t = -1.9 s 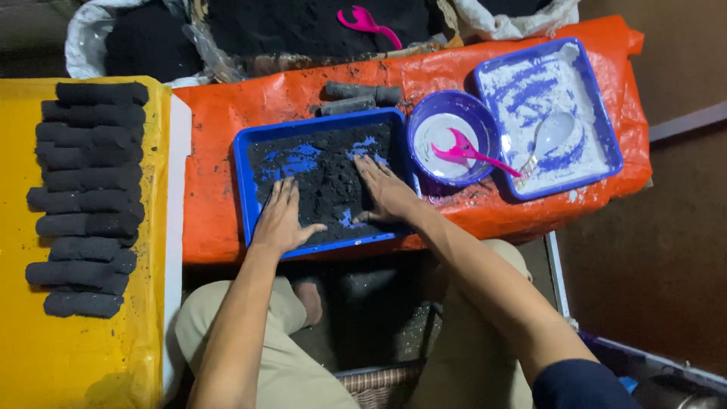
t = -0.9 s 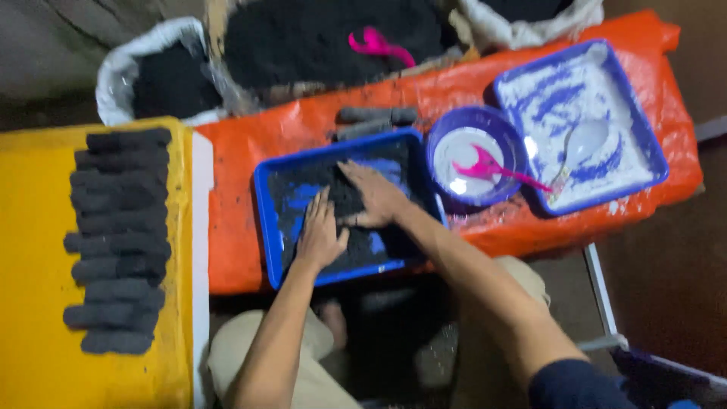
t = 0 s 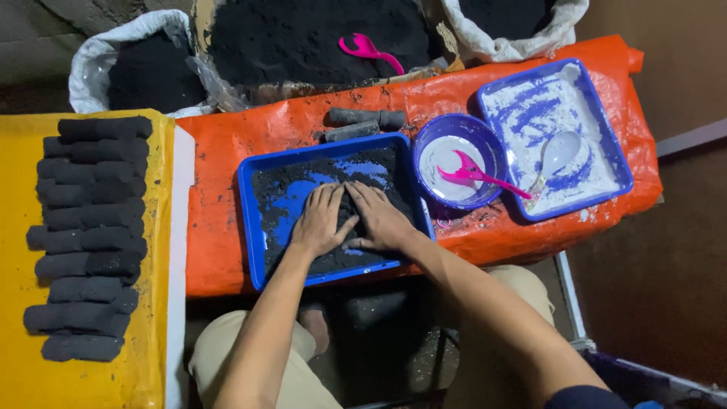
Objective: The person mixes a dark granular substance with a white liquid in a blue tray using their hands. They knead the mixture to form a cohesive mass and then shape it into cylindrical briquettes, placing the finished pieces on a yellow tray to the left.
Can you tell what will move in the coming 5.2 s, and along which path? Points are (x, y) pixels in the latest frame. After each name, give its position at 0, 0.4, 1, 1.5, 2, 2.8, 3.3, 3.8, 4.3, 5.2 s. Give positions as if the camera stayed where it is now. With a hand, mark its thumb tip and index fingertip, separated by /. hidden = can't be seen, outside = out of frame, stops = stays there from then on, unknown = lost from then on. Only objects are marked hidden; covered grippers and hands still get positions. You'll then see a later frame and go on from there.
black charcoal mixture: (344, 214) (348, 220) (354, 199) (366, 198) (372, 206) (367, 200) (361, 209) (338, 216) (346, 208) (344, 209)
left hand: (358, 221)/(344, 187) (351, 211)/(338, 201) (347, 195)/(343, 191) (370, 210)/(357, 177) (359, 213)/(362, 192) (353, 187)/(360, 192) (361, 229)/(345, 184) (332, 217)/(331, 196) (330, 215)/(329, 195) (323, 194)/(325, 188)
right hand: (348, 249)/(345, 186) (357, 220)/(353, 201) (362, 207)/(362, 189) (376, 213)/(376, 189) (386, 216)/(390, 207) (378, 218)/(378, 178) (377, 241)/(376, 178) (354, 204)/(341, 194) (364, 181)/(360, 180) (370, 208)/(365, 184)

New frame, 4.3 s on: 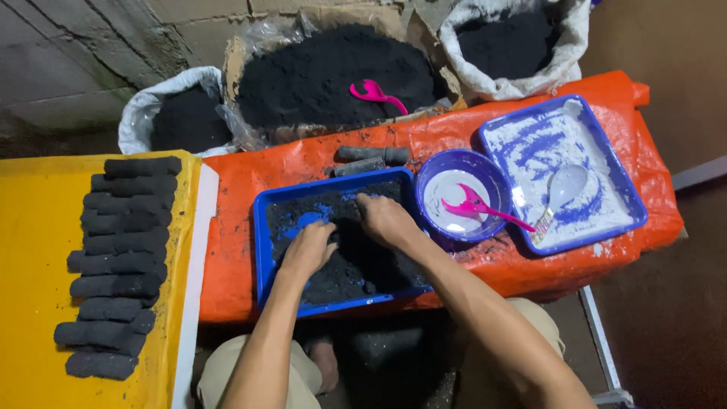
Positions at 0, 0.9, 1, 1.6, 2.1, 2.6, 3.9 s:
black charcoal mixture: (350, 239) (348, 240) (353, 237) (355, 244) (348, 234) (351, 222) (352, 239)
left hand: (335, 246)/(335, 226) (329, 225)/(331, 220) (340, 231)/(342, 217) (366, 242)/(352, 219) (326, 208)/(333, 225) (335, 220)/(340, 201) (346, 218)/(343, 227)
right hand: (367, 214)/(363, 212) (373, 240)/(370, 217) (370, 255)/(369, 206) (360, 250)/(359, 235) (361, 245)/(364, 223) (373, 227)/(371, 214) (357, 243)/(357, 234)

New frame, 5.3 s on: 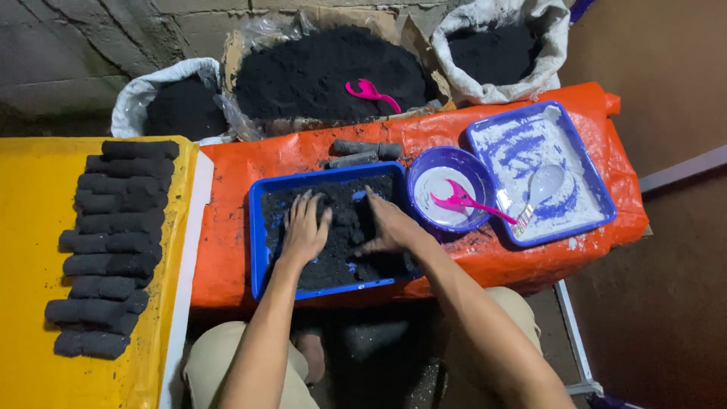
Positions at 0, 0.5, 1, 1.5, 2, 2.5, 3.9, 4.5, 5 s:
black charcoal mixture: (344, 225) (346, 226) (342, 227) (345, 223) (342, 219) (341, 228) (351, 232) (355, 232) (357, 234)
left hand: (330, 210)/(321, 196) (349, 220)/(337, 205) (339, 211)/(337, 226) (338, 225)/(333, 206) (321, 204)/(320, 191) (340, 210)/(337, 213) (339, 206)/(335, 204) (345, 218)/(339, 213) (343, 224)/(337, 225)
right hand: (359, 258)/(366, 186) (346, 254)/(341, 202) (345, 233)/(347, 221) (362, 216)/(360, 211) (359, 235)/(359, 183) (347, 248)/(339, 209) (348, 229)/(352, 209) (377, 230)/(366, 209) (386, 225)/(385, 219)

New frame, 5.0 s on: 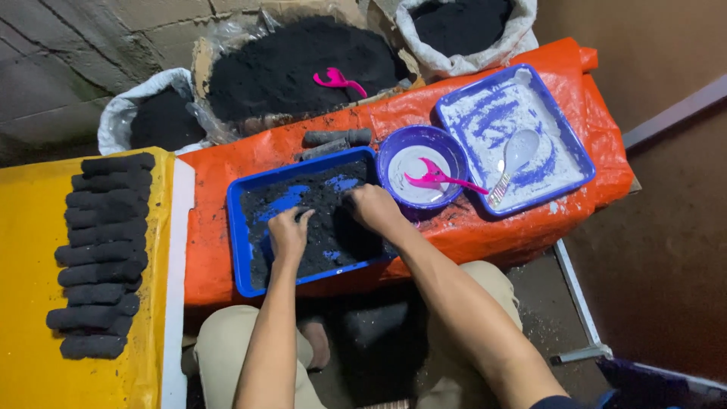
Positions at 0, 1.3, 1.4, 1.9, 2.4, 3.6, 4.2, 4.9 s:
round purple bowl: (421, 167) (415, 158) (410, 153) (318, 169) (265, 175) (257, 164) (259, 162) (245, 155)
pink plastic scoop: (441, 177) (415, 178) (411, 176) (350, 179) (345, 176) (330, 206) (334, 205) (345, 205)
black charcoal mixture: (326, 220) (312, 230) stops
left hand: (313, 213)/(307, 214) (377, 168)/(376, 173) (370, 165)/(369, 170) (276, 185)/(277, 191) (224, 198)/(229, 206) (217, 188)/(222, 203) (219, 183)/(224, 197) (208, 185)/(216, 196)
right hand: (356, 209)/(355, 204) (444, 172)/(442, 179) (438, 178)/(436, 185) (368, 192)/(362, 183) (351, 187)/(361, 189) (337, 217)/(343, 215) (340, 208)/(346, 207) (354, 216)/(359, 210)

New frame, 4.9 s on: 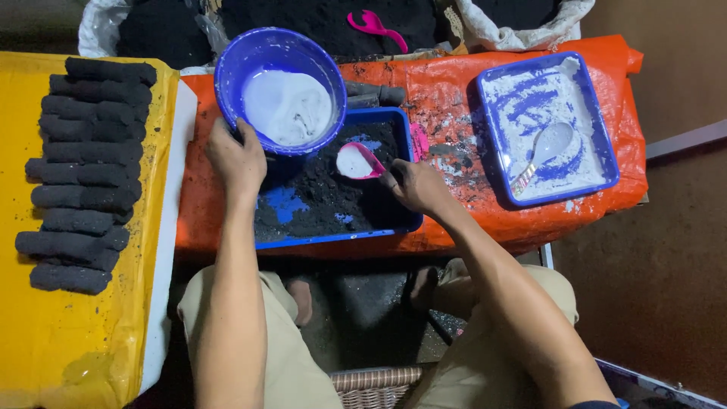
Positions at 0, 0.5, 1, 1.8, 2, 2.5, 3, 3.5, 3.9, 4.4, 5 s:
round purple bowl: (281, 91) (270, 90) (298, 95) (454, 141) stops
pink plastic scoop: (373, 168) (373, 170) (392, 149) (459, 145) (459, 150) stops
black charcoal mixture: (333, 191) (333, 191) (333, 191) (333, 191) (333, 191) (333, 181) (322, 167) (323, 180) (332, 183) (336, 169) (345, 184)
left hand: (236, 118)/(243, 133) (226, 119)/(236, 132) (259, 120)/(266, 133) (422, 158)/(418, 168) (427, 158)/(417, 168) (295, 163)/(272, 149) (305, 145)/(318, 166) (306, 151)/(318, 143) (324, 157)/(324, 170) (318, 152)/(324, 145) (340, 158)/(338, 161)
right hand: (387, 182)/(390, 176) (398, 195)/(390, 171) (410, 176)/(418, 168) (479, 153)/(483, 154) (476, 161)/(484, 158) (340, 190)/(385, 155) (330, 154)/(325, 135) (316, 210)/(309, 149) (336, 179)/(337, 173) (346, 195)/(341, 154) (348, 185)/(346, 168)

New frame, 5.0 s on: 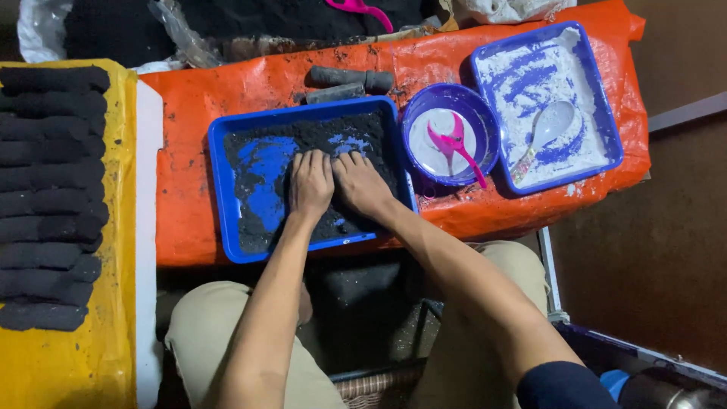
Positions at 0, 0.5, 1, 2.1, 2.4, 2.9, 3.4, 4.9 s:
black charcoal mixture: (335, 184) (333, 169) (328, 172) (326, 186) (325, 184) (329, 169) (327, 184) (336, 173)
left hand: (328, 158)/(326, 160) (317, 161)/(312, 132) (329, 154)/(323, 156) (328, 191)/(317, 157) (313, 188)/(315, 171) (322, 167)/(296, 140) (322, 159)/(322, 163) (323, 182)/(320, 157)
right hand: (339, 184)/(336, 166) (346, 184)/(340, 134) (324, 203)/(329, 149) (340, 209)/(331, 168) (341, 185)/(333, 171) (347, 205)/(349, 135) (335, 205)/(324, 170) (347, 175)/(340, 141)

